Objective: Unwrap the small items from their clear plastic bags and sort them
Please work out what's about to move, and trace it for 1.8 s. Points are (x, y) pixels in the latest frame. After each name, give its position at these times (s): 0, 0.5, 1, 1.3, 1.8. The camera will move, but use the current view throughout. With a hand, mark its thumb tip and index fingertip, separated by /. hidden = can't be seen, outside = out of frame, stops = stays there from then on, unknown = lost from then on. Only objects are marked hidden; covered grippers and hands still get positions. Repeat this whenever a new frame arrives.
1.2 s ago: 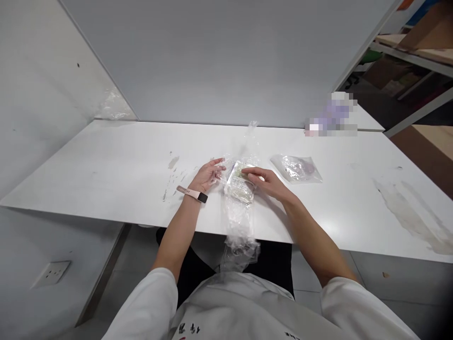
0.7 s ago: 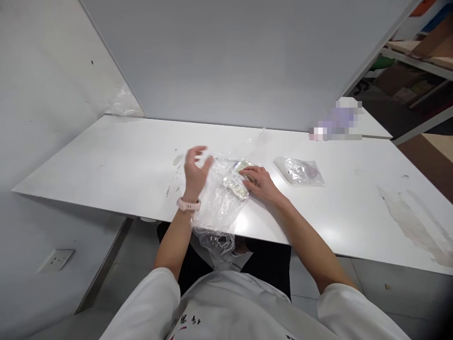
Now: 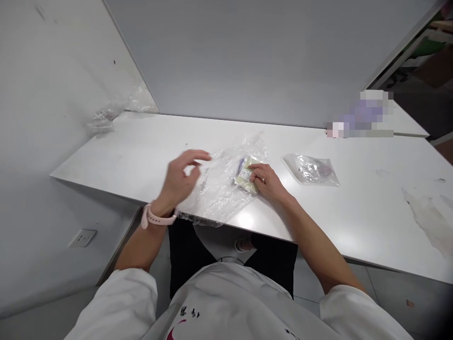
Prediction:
green and purple pouches: (247, 175) (249, 173) (233, 160) (212, 132) (286, 148)
large crinkled clear plastic bag: (219, 184) (225, 185) (233, 180) (230, 182) (202, 167)
left hand: (199, 167)/(213, 162) (249, 172)/(244, 163) (227, 162)/(223, 156) (209, 137)/(205, 131) (268, 152)/(267, 151)
right hand: (256, 179)/(252, 183) (268, 178)/(264, 179) (273, 176)/(271, 177) (283, 167)/(277, 166) (283, 155)/(287, 151)

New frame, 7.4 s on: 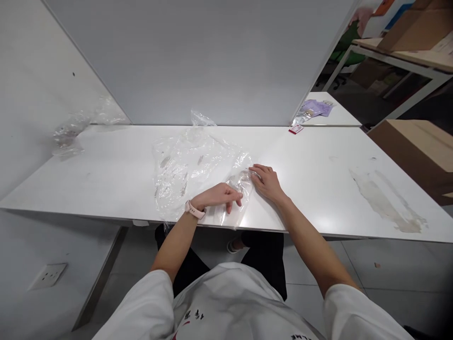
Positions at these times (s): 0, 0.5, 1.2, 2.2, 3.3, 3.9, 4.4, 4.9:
folded clear plastic bag: (235, 194) (237, 188) (242, 171) (264, 187) (305, 195) (278, 194) stops
small shiny round trinkets: (237, 187) (238, 180) (246, 172) (261, 172) (270, 182) (253, 176) (252, 171) (256, 174)
left hand: (244, 193)/(239, 208) (242, 190)/(233, 175) (270, 206)/(274, 187) (276, 197)/(275, 180) (268, 196)/(272, 189) (258, 193)/(252, 161) (254, 176)/(251, 161) (258, 179)/(254, 157)
right hand: (253, 175)/(248, 170) (254, 176)/(249, 165) (232, 197)/(228, 192) (274, 165)/(269, 161) (359, 183)/(360, 177) (251, 189)/(251, 164) (252, 183)/(257, 159) (252, 179)/(256, 169)

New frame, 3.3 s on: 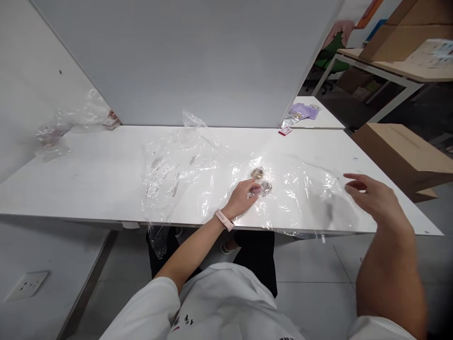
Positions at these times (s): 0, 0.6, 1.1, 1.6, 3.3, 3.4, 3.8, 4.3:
folded clear plastic bag: (294, 194) (269, 193) (269, 193) (269, 193) (269, 193) (269, 193) (269, 193) (271, 187)
small shiny round trinkets: (260, 181) (244, 176) (243, 172) (247, 175) hidden hidden (295, 116) (295, 116)
left hand: (258, 195)/(261, 188) (248, 191)/(242, 161) (245, 176)/(242, 161) (248, 179)/(245, 157) (252, 178)/(256, 165) (251, 178)/(255, 166) (251, 177)/(253, 167) (250, 179)/(251, 169)
right hand: (341, 181)/(341, 176) (241, 188)/(242, 164) (243, 182)/(247, 159) (242, 178)/(246, 169) (302, 89)/(296, 91) unknown

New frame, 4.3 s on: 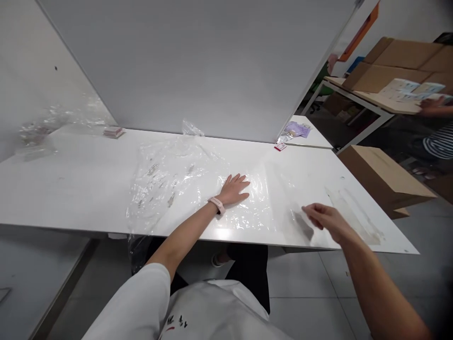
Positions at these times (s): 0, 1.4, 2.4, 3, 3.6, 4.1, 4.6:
large crinkled clear plastic bag: (167, 179) (167, 179) (167, 179) (173, 176) (149, 196) (238, 171) (232, 181)
folded clear plastic bag: (265, 200) (238, 205) (232, 205) (227, 206) (235, 200) (240, 207) (238, 212)
left hand: (248, 193)/(249, 183) (243, 229)/(244, 213) (242, 233)/(240, 214) (151, 205)/(136, 197) (84, 207)/(74, 212) (282, 140)/(290, 151) (271, 151)/(268, 145)
right hand: (301, 207)/(308, 215) (256, 211)/(246, 208) (238, 223)/(247, 200) (223, 225)/(217, 215) (233, 215)/(228, 207) (234, 215)/(229, 207) (233, 217)/(233, 200)

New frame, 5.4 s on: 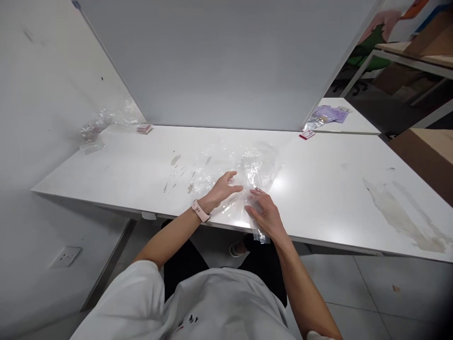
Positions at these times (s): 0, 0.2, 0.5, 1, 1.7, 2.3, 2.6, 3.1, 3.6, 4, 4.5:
large crinkled clear plastic bag: (244, 172) (250, 174) (255, 176) (265, 232) (229, 202) (241, 197) (210, 188) (132, 191) (94, 102) (123, 104) (123, 104)
folded clear plastic bag: (256, 206) (256, 215) (230, 221) (283, 249) (214, 231) (244, 212) (227, 192) (133, 196) (95, 107) (122, 106) (122, 106)
clear bag of round pink items: (92, 133) (92, 133) (92, 133) (92, 133) (92, 133) (92, 133) (92, 133) (92, 133) (92, 133) (88, 141) (102, 150)
left hand: (245, 186)/(239, 172) (255, 183)/(244, 173) (253, 189)/(246, 178) (243, 244)/(240, 242) (237, 191)/(235, 193) (241, 216)/(238, 196) (201, 203)/(200, 192) (120, 205)/(119, 190) (95, 178)/(89, 174) (97, 137)/(84, 131) unknown
right hand: (248, 206)/(247, 198) (251, 208)/(247, 212) (241, 216)/(230, 216) (251, 201)/(253, 202) (244, 210)/(225, 202) (248, 210)/(253, 182) (204, 235)/(215, 190) (142, 200)/(108, 201) (102, 118)/(99, 117) (124, 134)/(124, 126) (140, 143)/(140, 138)

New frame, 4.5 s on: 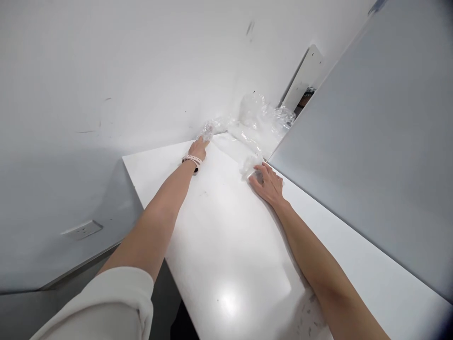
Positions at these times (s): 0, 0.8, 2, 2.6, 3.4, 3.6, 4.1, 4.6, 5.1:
clear bag of round pink items: (210, 157) (238, 228) outside outside outside outside outside outside outside
clear bag with gray item: (253, 171) (290, 339) outside hidden hidden hidden hidden hidden hidden
right hand: (251, 177)/(253, 169) outside unknown

